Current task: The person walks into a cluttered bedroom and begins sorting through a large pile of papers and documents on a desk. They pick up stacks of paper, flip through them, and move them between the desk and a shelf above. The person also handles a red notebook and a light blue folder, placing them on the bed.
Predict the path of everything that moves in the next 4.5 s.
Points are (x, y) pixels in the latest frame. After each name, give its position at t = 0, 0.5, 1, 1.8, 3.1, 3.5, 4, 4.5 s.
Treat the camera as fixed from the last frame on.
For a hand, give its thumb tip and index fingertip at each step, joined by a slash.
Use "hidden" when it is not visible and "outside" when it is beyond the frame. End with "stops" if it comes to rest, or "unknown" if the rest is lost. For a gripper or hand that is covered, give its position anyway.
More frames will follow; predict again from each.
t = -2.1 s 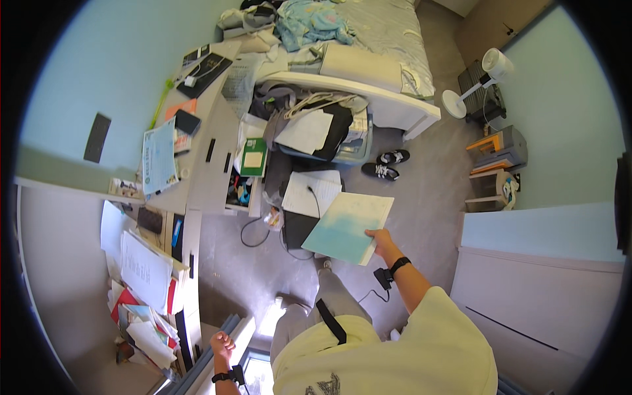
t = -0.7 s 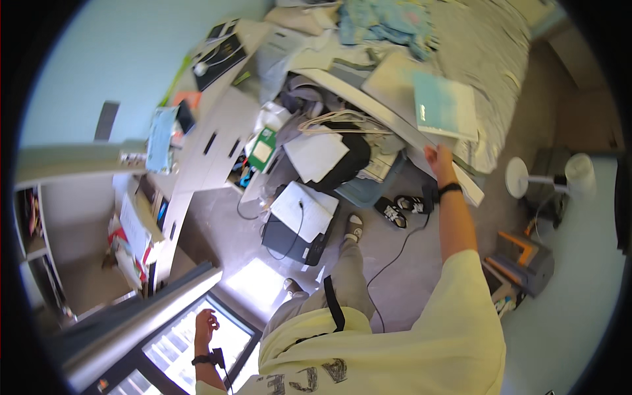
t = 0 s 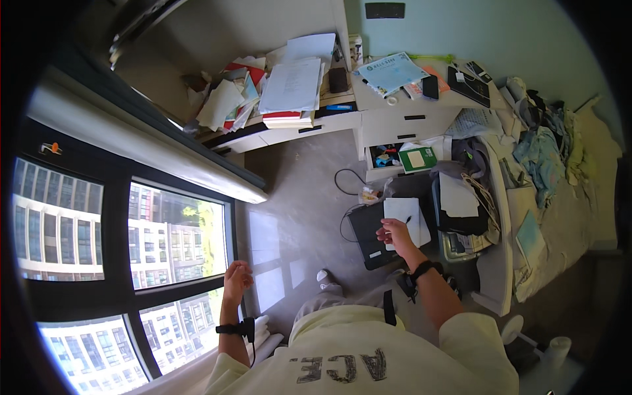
thick stack of loose worksheets: hidden hidden hidden (186, 11) (183, 1) (180, 2) (177, 40) (173, 74)
left hand: (242, 267)/(246, 265) (228, 252)/(229, 247) (225, 169)/(228, 167) (233, 84)/(236, 81) (141, 32)/(144, 24) (147, 20)/(149, 12) (139, 32)/(142, 26) (129, 45)/(130, 36)
right hand: (386, 225)/(382, 222) (351, 163)/(350, 163) (319, 105)/(328, 107) (302, 48)/(303, 45) outside outside (155, 5)/(145, 5) (151, 25)/(140, 24)

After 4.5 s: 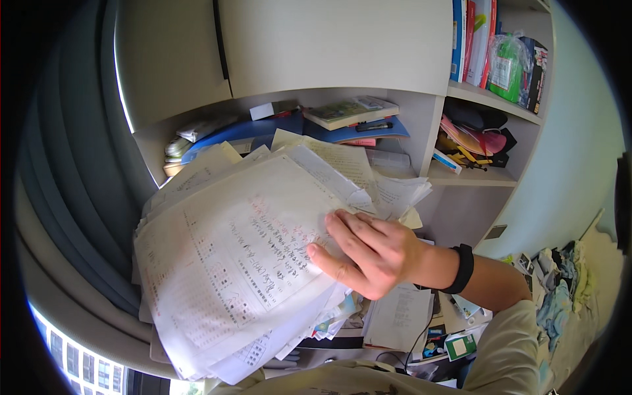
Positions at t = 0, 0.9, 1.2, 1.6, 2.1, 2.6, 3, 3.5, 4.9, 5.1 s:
thick stack of loose worksheets: (262, 257) (302, 335) (320, 334) (376, 324) (385, 321) (388, 319) (386, 320) (384, 319) (382, 312) (378, 301)
left hand: (231, 215)/(238, 198) (292, 284)/(313, 257) (350, 342)/(361, 326) (365, 336)/(365, 321) (367, 315)/(352, 300) (375, 328)/(369, 306) (382, 333)/(379, 309) (387, 345)/(394, 324) (386, 349)/(385, 338) (379, 346)/(383, 334)
right hand: (335, 252)/(315, 240) (431, 349)/(426, 343) (435, 336)/(431, 319) (422, 339)/(420, 334) (410, 337)/(417, 346) (410, 330)/(422, 321) (439, 331)/(439, 328) (455, 339)/(452, 337) (448, 337)/(443, 333) (432, 335)/(427, 333)

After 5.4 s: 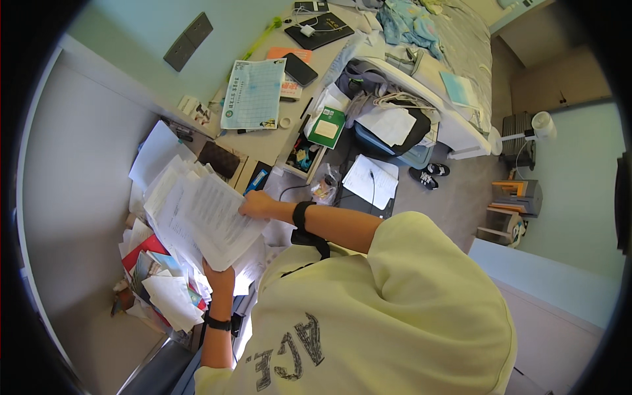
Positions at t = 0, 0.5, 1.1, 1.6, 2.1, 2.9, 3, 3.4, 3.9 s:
thick stack of loose worksheets: (205, 212) (203, 217) (216, 206) (211, 214) (216, 213) (222, 213) (223, 204) (226, 205) (218, 213)
left hand: (225, 255)/(214, 245) (228, 256)/(227, 246) (219, 247)/(195, 242) (202, 246)/(188, 250) (229, 235)/(221, 229) (212, 247)/(201, 247) (214, 247)/(191, 250) (208, 243)/(188, 247) (214, 234)/(204, 229)
right hand: (243, 215)/(248, 209) (244, 211)/(247, 202) (257, 184)/(253, 181) (241, 206)/(235, 194) (245, 194)/(238, 192) (254, 186)/(249, 172) (251, 185)/(244, 173) (256, 200)/(250, 189) (249, 206)/(242, 196)

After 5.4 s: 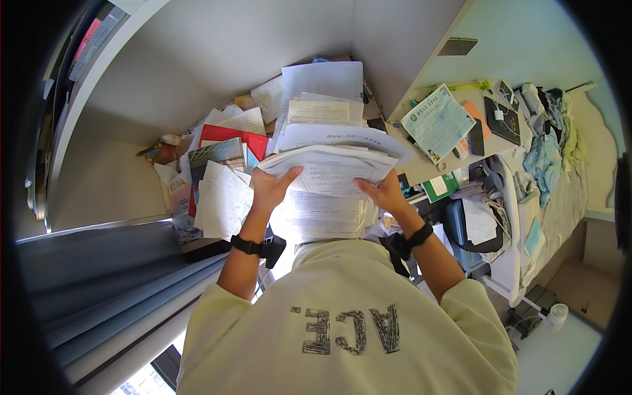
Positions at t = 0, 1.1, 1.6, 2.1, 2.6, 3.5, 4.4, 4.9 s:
thick stack of loose worksheets: (331, 168) (347, 181) (345, 181) (376, 173) (394, 173) (347, 144) (323, 152) (393, 164)
left hand: (300, 168)/(294, 157) (314, 191)/(313, 182) (300, 191)/(291, 172) (358, 228)/(367, 207) (353, 229)/(362, 212) (308, 183)/(298, 162) (302, 179)/(292, 150) (299, 188)/(277, 182)
right hand: (360, 178)/(360, 163) (372, 186)/(369, 179) (372, 185)/(369, 178) (375, 180)/(372, 172) (387, 175)/(381, 168) (374, 166)/(376, 149) (366, 168)/(366, 154) (414, 169)/(412, 159)

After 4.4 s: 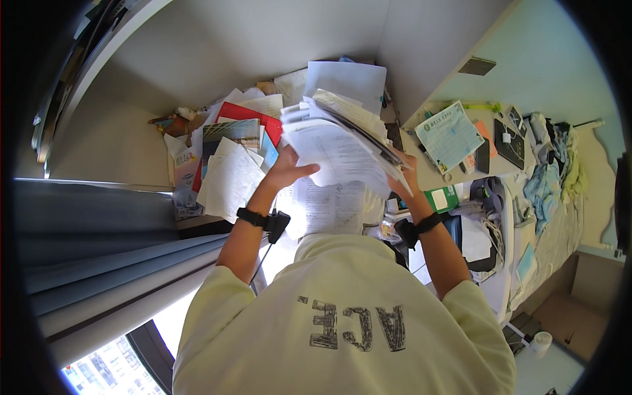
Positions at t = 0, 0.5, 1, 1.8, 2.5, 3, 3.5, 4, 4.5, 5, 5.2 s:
thick stack of loose worksheets: (341, 143) (404, 166) (362, 187) (347, 178) (348, 182) (360, 182) (369, 178) (358, 186) (385, 170) (361, 185) (355, 189)
left hand: (317, 166)/(311, 137) (309, 178)/(287, 169) (292, 165)/(282, 166) (310, 143)/(298, 142) (325, 176)/(309, 161) (354, 199)/(352, 180) (370, 206)/(372, 184) (331, 180)/(318, 167) (374, 206)/(370, 187) (342, 181)/(329, 151) (328, 175)/(322, 161)
right hand: (381, 163)/(382, 150) (424, 172)/(423, 164) (384, 189)/(382, 182) (366, 187)/(373, 177) (370, 194)/(375, 183) (379, 202)/(377, 193) (382, 200)/(379, 193) (378, 198)/(379, 188) (380, 202)/(379, 189) (379, 197)/(378, 188) (377, 196)/(378, 184)

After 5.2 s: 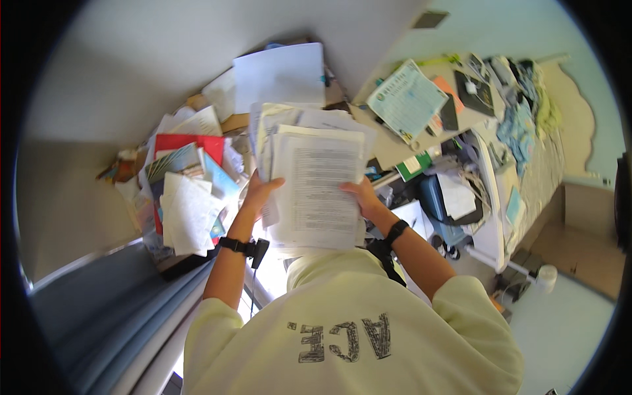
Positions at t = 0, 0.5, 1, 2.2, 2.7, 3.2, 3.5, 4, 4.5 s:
thick stack of loose worksheets: (316, 186) (318, 192) (325, 245) (468, 352) (530, 309) (538, 238) (523, 213) (508, 212) (519, 221)
left hand: (282, 180)/(272, 164) (280, 189)/(271, 165) (281, 254)/(286, 217) (470, 329)/(466, 319) (501, 270)/(493, 274) (447, 302)/(443, 302) (474, 320)/(469, 318) (475, 351)/(470, 346) (424, 334)/(421, 333)
right hand: (341, 187)/(340, 172) (351, 201)/(336, 179) (352, 282)/(352, 245) (460, 356)/(462, 345) (522, 314)/(521, 307) (536, 240)/(534, 232) (522, 220)/(519, 213) (506, 222)/(505, 219) (514, 244)/(513, 242)

